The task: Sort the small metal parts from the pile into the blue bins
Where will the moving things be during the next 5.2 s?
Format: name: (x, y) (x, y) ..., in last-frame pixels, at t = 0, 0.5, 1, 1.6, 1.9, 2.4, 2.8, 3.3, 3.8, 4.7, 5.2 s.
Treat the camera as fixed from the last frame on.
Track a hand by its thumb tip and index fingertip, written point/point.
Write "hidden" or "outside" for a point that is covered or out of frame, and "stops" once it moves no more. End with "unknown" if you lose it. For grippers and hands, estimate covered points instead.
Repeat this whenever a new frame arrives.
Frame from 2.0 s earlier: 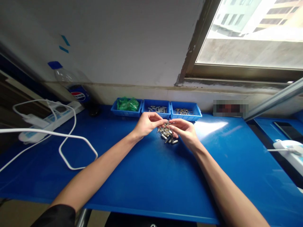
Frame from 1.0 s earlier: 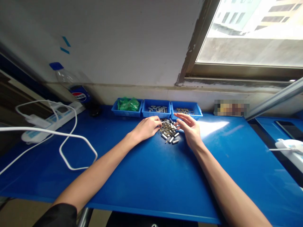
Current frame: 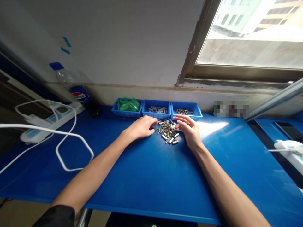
small brass pin: hidden (156, 128) (164, 121) (176, 116) hidden hidden hidden hidden hidden hidden hidden
small brass pin: hidden hidden hidden hidden hidden (159, 124) (161, 115) (169, 122) (178, 110) hidden hidden
left hand: (153, 129)/(156, 128) (152, 128)/(158, 126) (162, 124)/(165, 119) (163, 129)/(162, 126) (160, 130)/(160, 129) (158, 126)/(161, 125) (162, 116)/(161, 116) (170, 125)/(165, 118) (160, 128)/(162, 127) (159, 129)/(165, 126) (165, 122)/(165, 122)
right hand: (178, 121)/(177, 116) (179, 122)/(177, 117) (173, 123)/(172, 118) (177, 120)/(178, 114) (177, 120)/(179, 111) (176, 121)/(177, 114) (175, 122)/(174, 117) (171, 125)/(170, 122) (178, 119)/(179, 113) (176, 121)/(176, 116) (175, 121)/(174, 118)

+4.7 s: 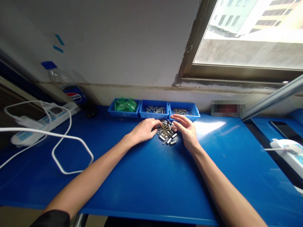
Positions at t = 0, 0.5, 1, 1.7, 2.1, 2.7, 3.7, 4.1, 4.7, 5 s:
small brass pin: hidden (162, 122) (165, 123) (172, 118) hidden hidden hidden hidden hidden hidden
small brass pin: hidden hidden hidden hidden hidden (159, 123) (176, 117) hidden hidden hidden
small brass pin: hidden hidden hidden hidden hidden hidden hidden hidden (156, 121) (162, 121)
left hand: (156, 130)/(162, 127) (162, 123)/(163, 123) (168, 121)/(162, 127) (162, 122)/(160, 126) (157, 130)/(157, 131) (159, 125)/(158, 124) (158, 125)/(160, 124) (157, 129)/(158, 129) (156, 122)/(156, 125) (162, 120)/(160, 124)
right hand: (173, 122)/(173, 116) (172, 122)/(171, 118) (166, 128)/(164, 126) (173, 121)/(174, 118) (180, 119)/(182, 113) (176, 120)/(175, 116) (176, 120)/(176, 115) (178, 118)/(180, 112) (176, 120)/(174, 118) (169, 124)/(168, 120)

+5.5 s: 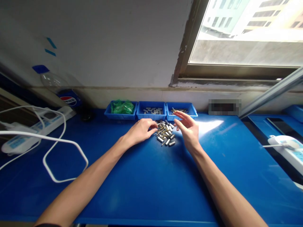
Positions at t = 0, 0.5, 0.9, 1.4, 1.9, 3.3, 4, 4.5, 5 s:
small brass pin: hidden hidden (160, 124) (168, 122) hidden hidden hidden hidden hidden
small brass pin: hidden hidden hidden hidden hidden hidden (157, 129) (160, 120) (163, 125)
left hand: (157, 129)/(158, 129) (155, 130)/(155, 131) (159, 128)/(158, 126) (158, 128)/(158, 127) (155, 131)/(156, 132) (160, 130)/(160, 126) (154, 130)/(158, 129) (161, 124)/(158, 118) (162, 127)/(161, 120)
right hand: (174, 120)/(175, 113) (173, 121)/(175, 113) (165, 127)/(165, 123) (169, 123)/(168, 122) (175, 120)/(175, 115) (168, 124)/(168, 122) (173, 120)/(173, 116) (167, 125)/(167, 119) (166, 127)/(164, 124)

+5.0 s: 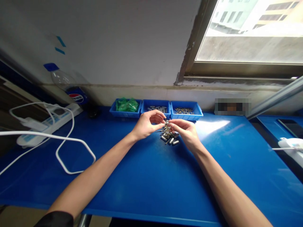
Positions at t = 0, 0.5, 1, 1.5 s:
small brass pin: (167, 124) (178, 110) hidden hidden
small brass pin: hidden hidden (158, 128) (163, 121)
left hand: (167, 126)/(165, 119) (160, 129)/(161, 128) (158, 129)/(156, 131) (163, 125)/(163, 120)
right hand: (170, 125)/(168, 122) (178, 118)/(178, 111) (176, 121)/(176, 111) (173, 122)/(172, 117)

